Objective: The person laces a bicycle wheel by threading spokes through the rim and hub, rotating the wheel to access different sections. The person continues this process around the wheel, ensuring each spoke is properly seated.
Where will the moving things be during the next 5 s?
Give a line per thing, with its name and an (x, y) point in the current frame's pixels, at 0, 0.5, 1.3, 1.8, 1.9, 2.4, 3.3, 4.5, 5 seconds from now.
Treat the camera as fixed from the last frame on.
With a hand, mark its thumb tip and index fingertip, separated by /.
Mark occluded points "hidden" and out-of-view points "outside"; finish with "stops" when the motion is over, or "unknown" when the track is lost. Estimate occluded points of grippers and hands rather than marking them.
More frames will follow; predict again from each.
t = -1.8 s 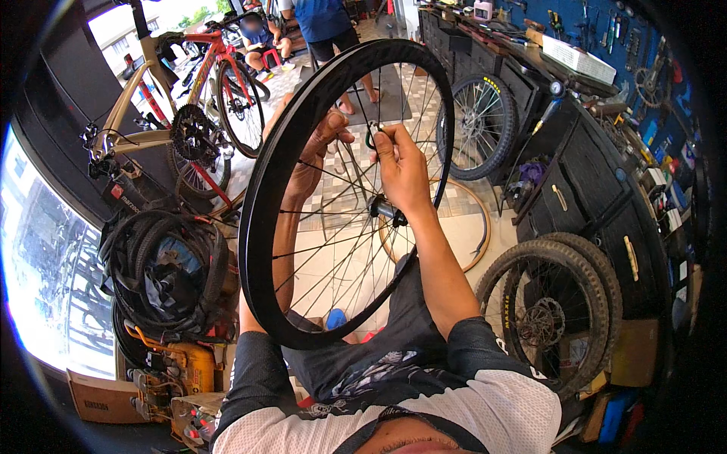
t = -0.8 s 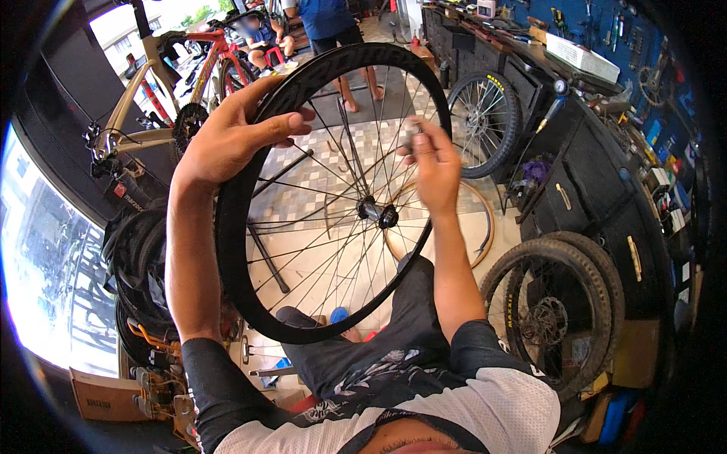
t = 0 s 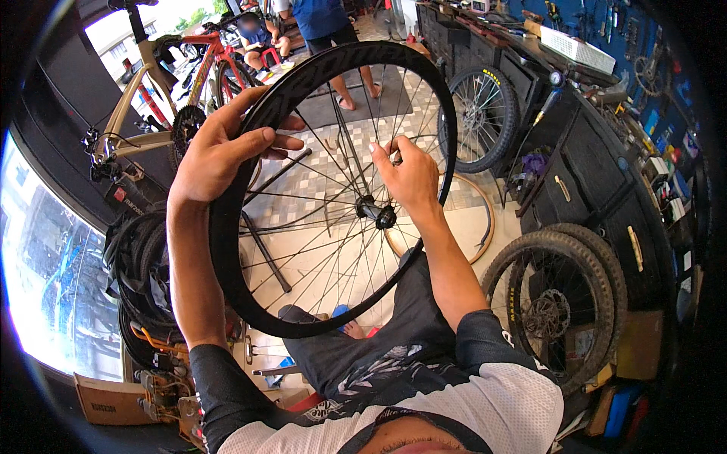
black deep-rim bicycle wheel: (366, 207) (368, 207) (345, 203) (346, 202) (346, 203) (346, 205) (341, 233) (350, 256) (349, 259)
small dark spoke wrench: (394, 155) (394, 155) (468, 201) (447, 234) (446, 234) (442, 232) (465, 233) (458, 234) (456, 234)
left hand: (271, 128)/(278, 89) (267, 128)/(277, 89) (226, 134)/(230, 109) (225, 124)/(238, 108) (223, 120)/(239, 108) (229, 118)/(250, 117) (327, 230)/(339, 199) (336, 258)/(351, 231) (334, 257)/(347, 233)
right hand: (371, 149)/(391, 153) (369, 151)/(389, 156) (459, 196)/(455, 195) (432, 231)/(434, 232) (431, 231)/(433, 232) (429, 229)/(431, 229) (452, 230)/(452, 229) (444, 231)/(446, 231) (443, 231)/(445, 230)

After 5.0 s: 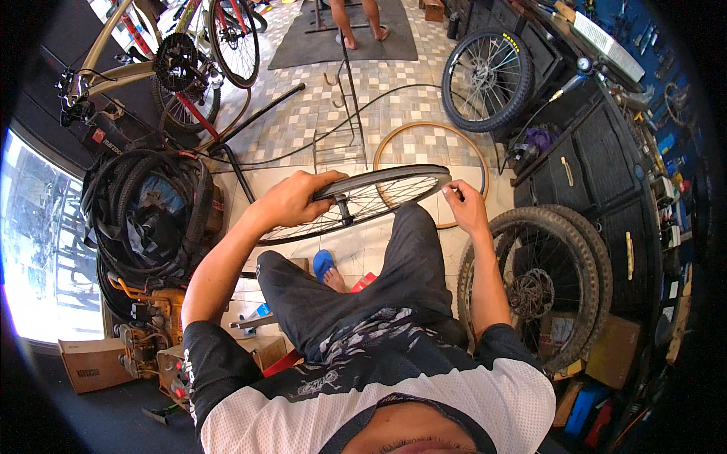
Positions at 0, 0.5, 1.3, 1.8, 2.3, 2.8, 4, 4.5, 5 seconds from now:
black deep-rim bicycle wheel: (344, 209) (362, 162) (399, 138) (399, 135) (408, 130) (398, 132) (402, 135) (421, 138) (404, 136)
small dark spoke wrench: (459, 194) (457, 187) (428, 115) (427, 99) (428, 103) (421, 104) (426, 105) (444, 113) (427, 106)
left hand: (327, 206)/(344, 179) (302, 137)/(301, 112) (318, 1)/(330, 18) (315, 9)/(347, 13) outside/(358, 3) (361, 10)/(379, 5) (353, 12)/(378, 5) (376, 15)/(389, 5) (355, 13)/(375, 6)
right hand: (445, 189)/(447, 188) (444, 181)/(444, 180) (398, 99)/(407, 89) (395, 80)/(406, 74) (403, 85)/(412, 97) (396, 86)/(407, 103) (395, 101)/(398, 104) (403, 107)/(407, 108) (396, 103)/(399, 103)

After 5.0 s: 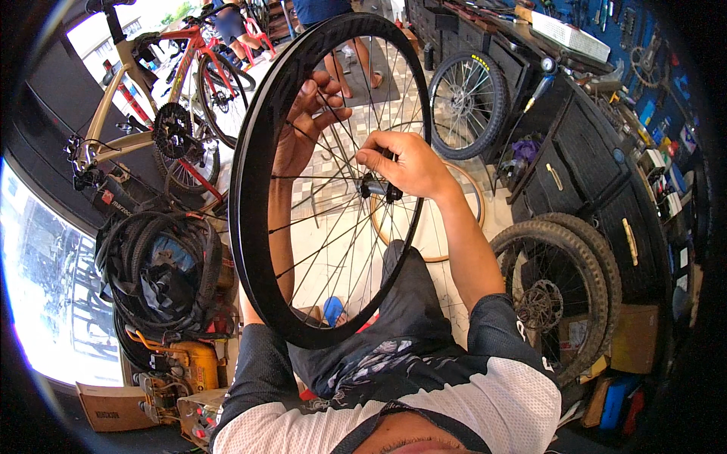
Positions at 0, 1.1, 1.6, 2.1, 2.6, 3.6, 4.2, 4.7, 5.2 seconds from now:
black deep-rim bicycle wheel: (367, 186) (372, 188) (365, 187) (362, 187) (362, 188) (364, 188) (351, 194) (355, 195) (356, 197)
left hand: (305, 88)/(324, 76) (323, 92)/(330, 75) (308, 91)/(324, 79) (302, 92)/(316, 80) (309, 94)/(325, 83) (306, 99)/(318, 86) (293, 100)/(304, 68) (299, 86)/(312, 76) (304, 83)/(321, 76)
right hand: (358, 158)/(363, 156) (363, 159)/(369, 159) (359, 156)/(368, 158) (345, 144)/(368, 159) (347, 146)/(370, 167) (350, 151)/(367, 169) (338, 145)/(342, 142) (331, 151)/(332, 166) (332, 154)/(334, 170)

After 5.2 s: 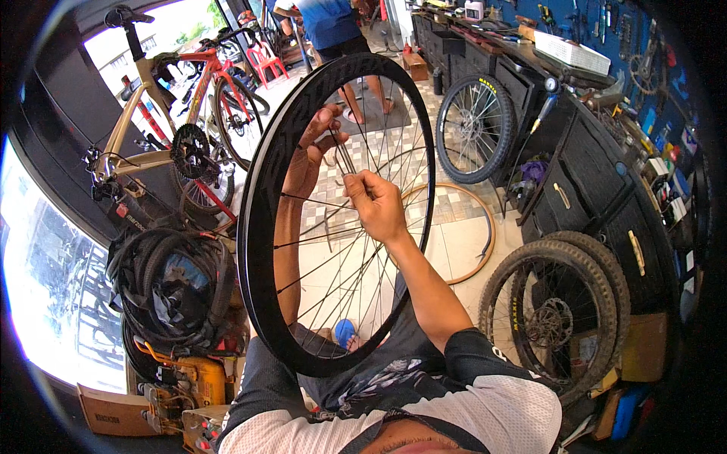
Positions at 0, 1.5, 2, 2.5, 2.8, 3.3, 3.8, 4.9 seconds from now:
small dark spoke wrench: hidden hidden (384, 173) (393, 184) (393, 185) (410, 141) (376, 110) (348, 116)
left hand: (318, 114)/(334, 107) (322, 119)/(331, 106) (328, 105)/(347, 92) (338, 99)/(354, 94) (340, 102)/(354, 97) (357, 114)/(360, 103) (358, 117)/(359, 103) (282, 90)/(331, 87)
right hand: (345, 181)/(347, 196) (363, 180)/(362, 197) (370, 173)/(376, 171) (371, 170)/(380, 179) (372, 170)/(382, 180) (401, 141)/(390, 131) (388, 116)/(380, 99) (347, 120)/(354, 120)

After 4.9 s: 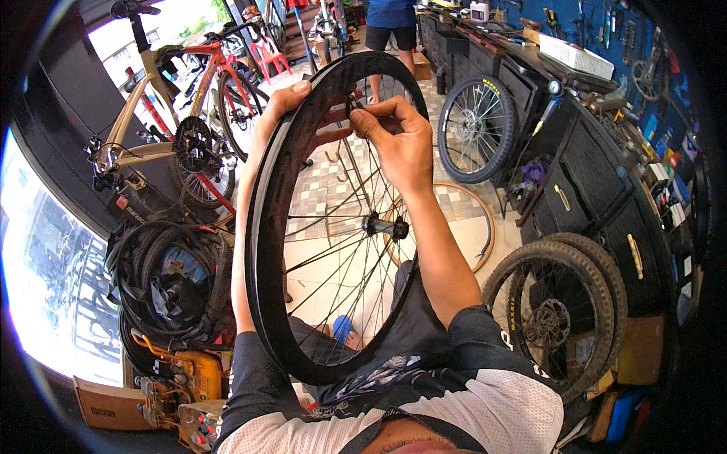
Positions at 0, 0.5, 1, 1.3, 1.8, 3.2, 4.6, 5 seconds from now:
small dark spoke wrench: (356, 111) (346, 111) (361, 115) (364, 118) (360, 113) (368, 110) (383, 111) (437, 148)
left hand: (292, 83)/(339, 82) (295, 83)/(336, 90) (302, 86)/(339, 88) (305, 87)/(339, 89) (299, 86)/(331, 95) (308, 87)/(335, 97) (300, 79)/(358, 83) (364, 99)/(385, 85)
right hand: (354, 114)/(362, 115) (353, 107)/(357, 110) (367, 105)/(373, 106) (368, 102)/(358, 118) (347, 116)/(359, 124) (369, 116)/(378, 108) (391, 112)/(392, 109) (441, 124)/(434, 121)

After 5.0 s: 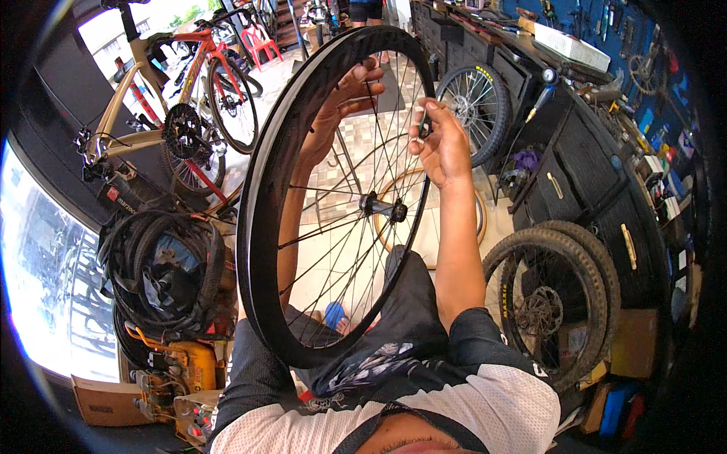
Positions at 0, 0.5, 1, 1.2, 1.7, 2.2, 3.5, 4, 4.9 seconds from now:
black deep-rim bicycle wheel: (368, 204) (361, 209) (361, 209) (359, 210) (357, 212) (354, 214) (355, 216) (363, 212) (372, 200)
small dark spoke wrench: (425, 128) (392, 144) (381, 147) (376, 157) (394, 158) (380, 163) hidden hidden hidden
left hand: (348, 77)/(371, 64) (351, 72)/(362, 65) (340, 70)/(343, 64) (344, 71)/(339, 59) (314, 88)/(330, 74) (311, 80)/(333, 67) (355, 65)/(359, 68) (344, 62)/(354, 61) (332, 89)/(337, 100)
right hand: (429, 104)/(422, 101) (364, 130)/(374, 139) (357, 132)/(373, 143) (356, 136)/(372, 150) (362, 143)/(370, 148) (349, 157)/(358, 160) (350, 121)/(341, 133) (351, 110)/(348, 127) (344, 135)/(357, 150)

